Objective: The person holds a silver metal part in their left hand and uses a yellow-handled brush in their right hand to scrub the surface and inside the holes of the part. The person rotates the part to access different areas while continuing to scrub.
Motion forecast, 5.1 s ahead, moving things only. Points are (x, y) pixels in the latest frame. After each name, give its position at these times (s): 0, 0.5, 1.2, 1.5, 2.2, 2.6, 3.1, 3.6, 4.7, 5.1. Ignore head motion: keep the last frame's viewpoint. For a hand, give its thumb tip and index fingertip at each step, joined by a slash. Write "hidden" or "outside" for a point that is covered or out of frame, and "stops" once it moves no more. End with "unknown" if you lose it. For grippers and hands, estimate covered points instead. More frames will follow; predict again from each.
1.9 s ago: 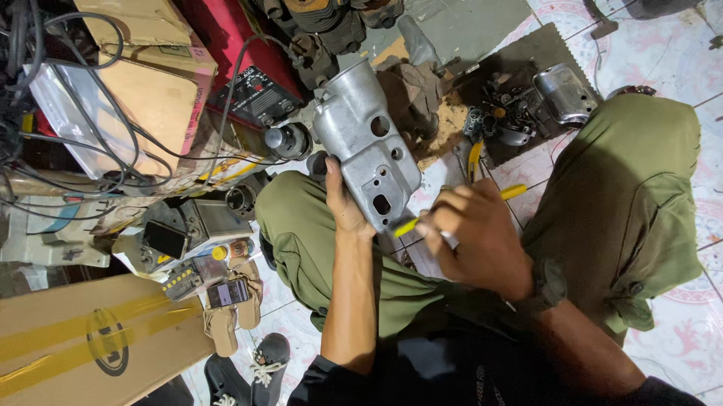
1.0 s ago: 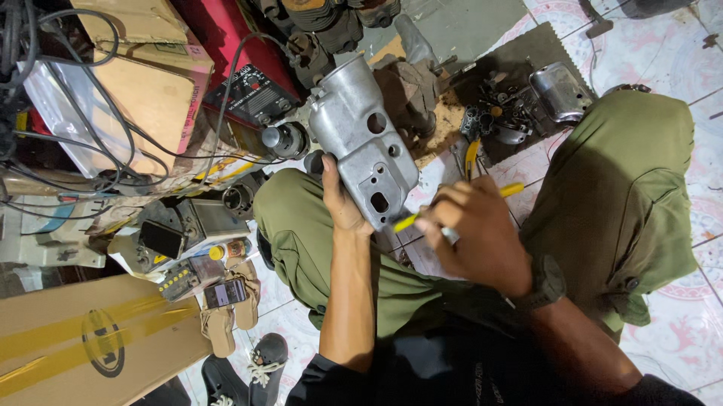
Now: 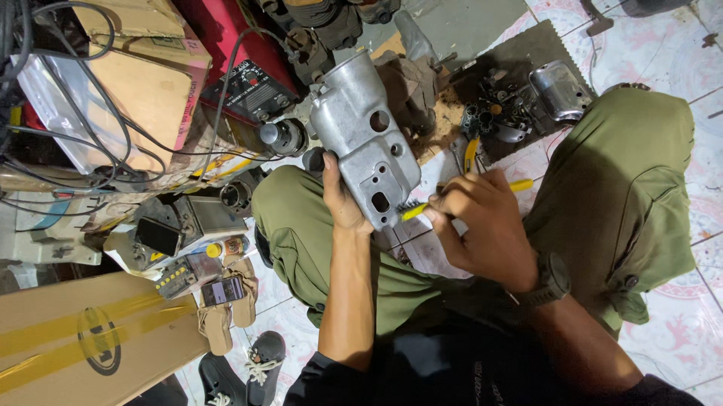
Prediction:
silver metal housing: (363, 138) (362, 138) (363, 140) (363, 140) (362, 138) (360, 139) (360, 139) (363, 140) (351, 140) (330, 153)
yellow-handled brush: (465, 200) (460, 204) (463, 203) (465, 201) (455, 209) (454, 209) (457, 209) (468, 196) (441, 218) (430, 227)
left hand: (331, 157)/(365, 137) (326, 158)/(362, 136) (326, 159)/(364, 137) (328, 161)/(364, 139) (324, 161)/(362, 137) (323, 157)/(366, 130) (319, 161)/(362, 136) (322, 161)/(366, 137) (324, 176)/(346, 141) (302, 187)/(329, 138)
right hand: (432, 215)/(434, 214) (431, 224)/(431, 223) (432, 221)/(431, 219) (431, 216)/(431, 213) (424, 229)/(426, 228) (425, 228)/(427, 229) (425, 226)/(430, 228) (433, 208)/(437, 209) (422, 214)/(434, 219) (414, 223)/(425, 232)

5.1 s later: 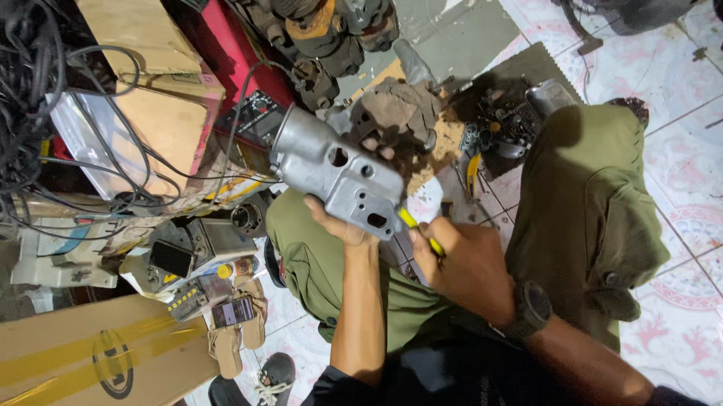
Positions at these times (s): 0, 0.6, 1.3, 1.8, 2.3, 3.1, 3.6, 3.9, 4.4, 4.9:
silver metal housing: (336, 174) (337, 176) (336, 177) (336, 177) (343, 174) (355, 173) (355, 172) (355, 175) (359, 173) (352, 172)
yellow-handled brush: (432, 241) (422, 227) (422, 219) (429, 231) (426, 217) (421, 206) (415, 198) (430, 209) (423, 198) (429, 204)
left hand: (309, 206)/(334, 160) (312, 204)/(340, 156) (313, 205)/(340, 159) (313, 204)/(339, 158) (320, 201)/(343, 157) (328, 200)/(355, 166) (329, 200)/(359, 163) (327, 201)/(358, 161) (332, 194)/(368, 156) (328, 204)/(360, 175)
right hand: (416, 238)/(427, 246) (401, 223)/(414, 229) (400, 216)/(411, 221) (412, 230)/(425, 237) (404, 218)/(415, 221) (404, 209)/(416, 214) (394, 201)/(408, 207) (410, 212)/(425, 218) (400, 200)/(411, 204) (408, 207)/(423, 211)

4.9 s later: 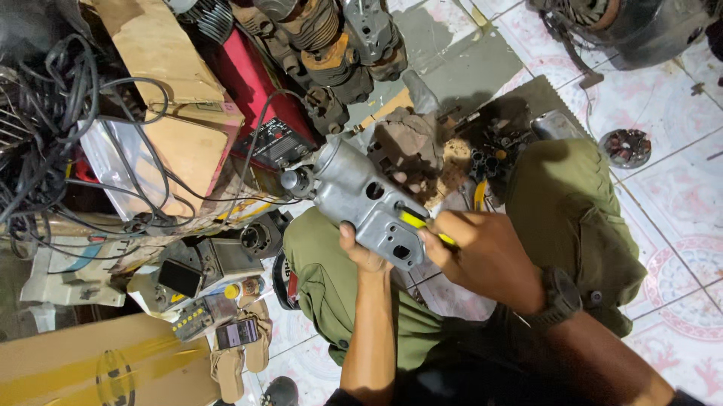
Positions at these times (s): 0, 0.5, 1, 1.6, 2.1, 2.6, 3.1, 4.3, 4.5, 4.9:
silver metal housing: (366, 201) (374, 202) (370, 203) (368, 203) (378, 201) (386, 200) (386, 202) (395, 204) stops
yellow-handled brush: (445, 238) (444, 224) (446, 217) (442, 219) (450, 206) (473, 182) (458, 188) (468, 178) (472, 174) (461, 187)
left hand: (341, 232)/(373, 204) (348, 221)/(391, 198) (342, 219)/(383, 209) (342, 221)/(382, 192) (345, 224)/(375, 183) (353, 220)/(376, 185) (352, 218)/(380, 183) (357, 210)/(394, 178) (357, 211)/(395, 180) (359, 207)/(389, 182)
right hand: (424, 240)/(439, 244) (424, 230)/(435, 241) (423, 219)/(436, 232) (420, 223)/(433, 234) (429, 213)/(450, 225) (436, 206)/(434, 210) (415, 215)/(423, 218) (427, 208)/(435, 214) (430, 200)/(441, 206) (422, 217)/(430, 221)

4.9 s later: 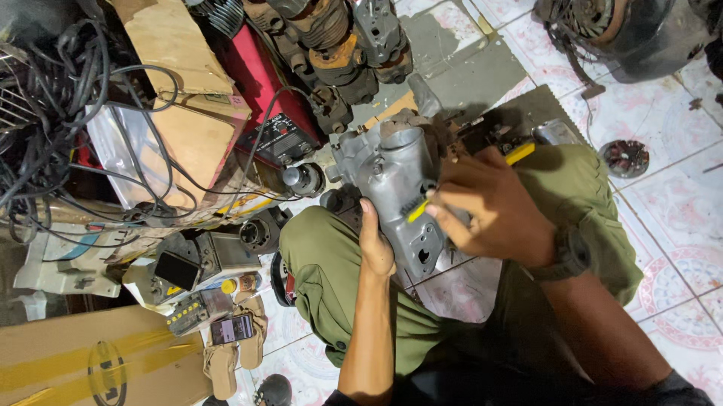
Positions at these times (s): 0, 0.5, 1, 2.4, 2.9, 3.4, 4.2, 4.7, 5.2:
yellow-handled brush: (470, 184) (471, 187) (505, 161) (471, 193) (476, 194) (479, 196) (487, 192) (484, 191) (474, 202)
left hand: (366, 201)/(396, 179) (373, 200)/(401, 181) (365, 201)/(396, 182) (363, 206)/(400, 187) (366, 205)/(400, 182) (363, 212)/(397, 186) (365, 215)/(402, 187) (352, 217)/(380, 190) (362, 219)/(390, 190)
right hand: (430, 212)/(437, 217) (434, 213)/(435, 216) (476, 172)/(476, 173) (434, 215)/(436, 220) (441, 224)/(436, 225) (440, 227)/(440, 226) (448, 219)/(445, 219) (444, 221)/(441, 221) (444, 232)/(438, 231)

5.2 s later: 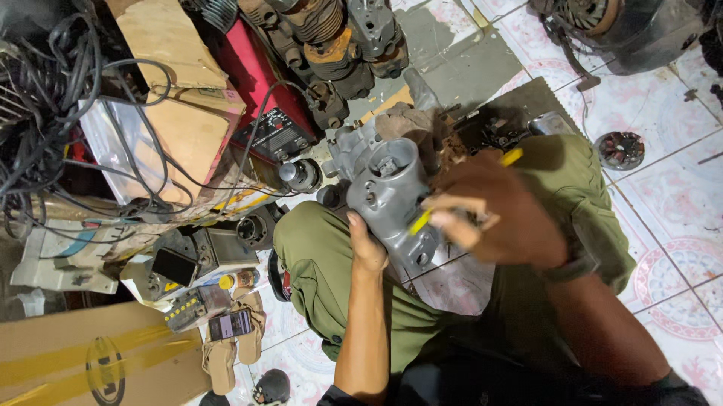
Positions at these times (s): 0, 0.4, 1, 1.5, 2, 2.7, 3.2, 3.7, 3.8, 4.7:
silver metal housing: (392, 204) (386, 208) (381, 207) (381, 206) (381, 205) (374, 204) (378, 206) (389, 203) stops
yellow-handled brush: (465, 192) (491, 177) (468, 189) (482, 169) (473, 178) (498, 160) (477, 172) (471, 179) stops
left hand: (357, 212)/(385, 183) (332, 220)/(372, 186) (344, 215)/(371, 174) (343, 212)/(373, 172) (336, 212)/(371, 174) (331, 208)/(360, 170) (335, 207)/(364, 169) (345, 205)/(386, 170) (344, 203)/(383, 169) (350, 200)/(387, 171)
right hand: (436, 222)/(431, 221) (459, 202)/(460, 192) (425, 216)/(433, 213) (442, 190)/(461, 195) (431, 209)/(433, 210) (457, 183)/(471, 183) (437, 193)/(445, 193) (429, 207)/(433, 208) (422, 207)/(424, 210) (427, 204)/(437, 211)

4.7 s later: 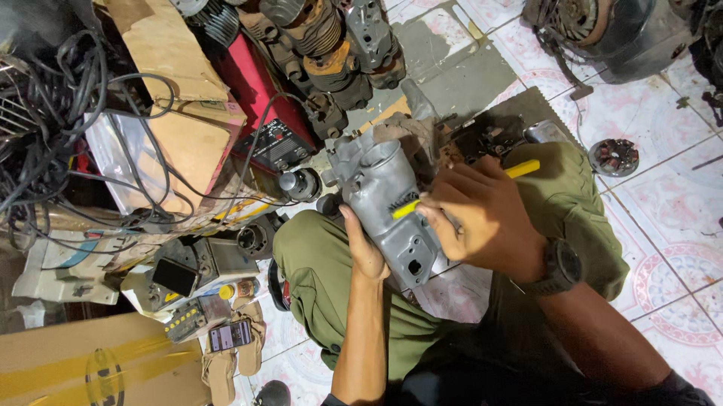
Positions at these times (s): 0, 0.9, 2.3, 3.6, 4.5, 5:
yellow-handled brush: (465, 189) (473, 189) (475, 195) (492, 166) (478, 170) (483, 165)
left hand: (348, 207)/(385, 179) (364, 227)/(387, 190) (397, 227)/(371, 177) (399, 215)/(367, 183) (397, 209)/(358, 184) (404, 206)/(358, 185)
right hand: (423, 210)/(432, 217) (441, 199)/(447, 188) (443, 204)/(449, 201) (469, 169)/(473, 168) (445, 180)/(450, 178) (445, 170)/(455, 174)

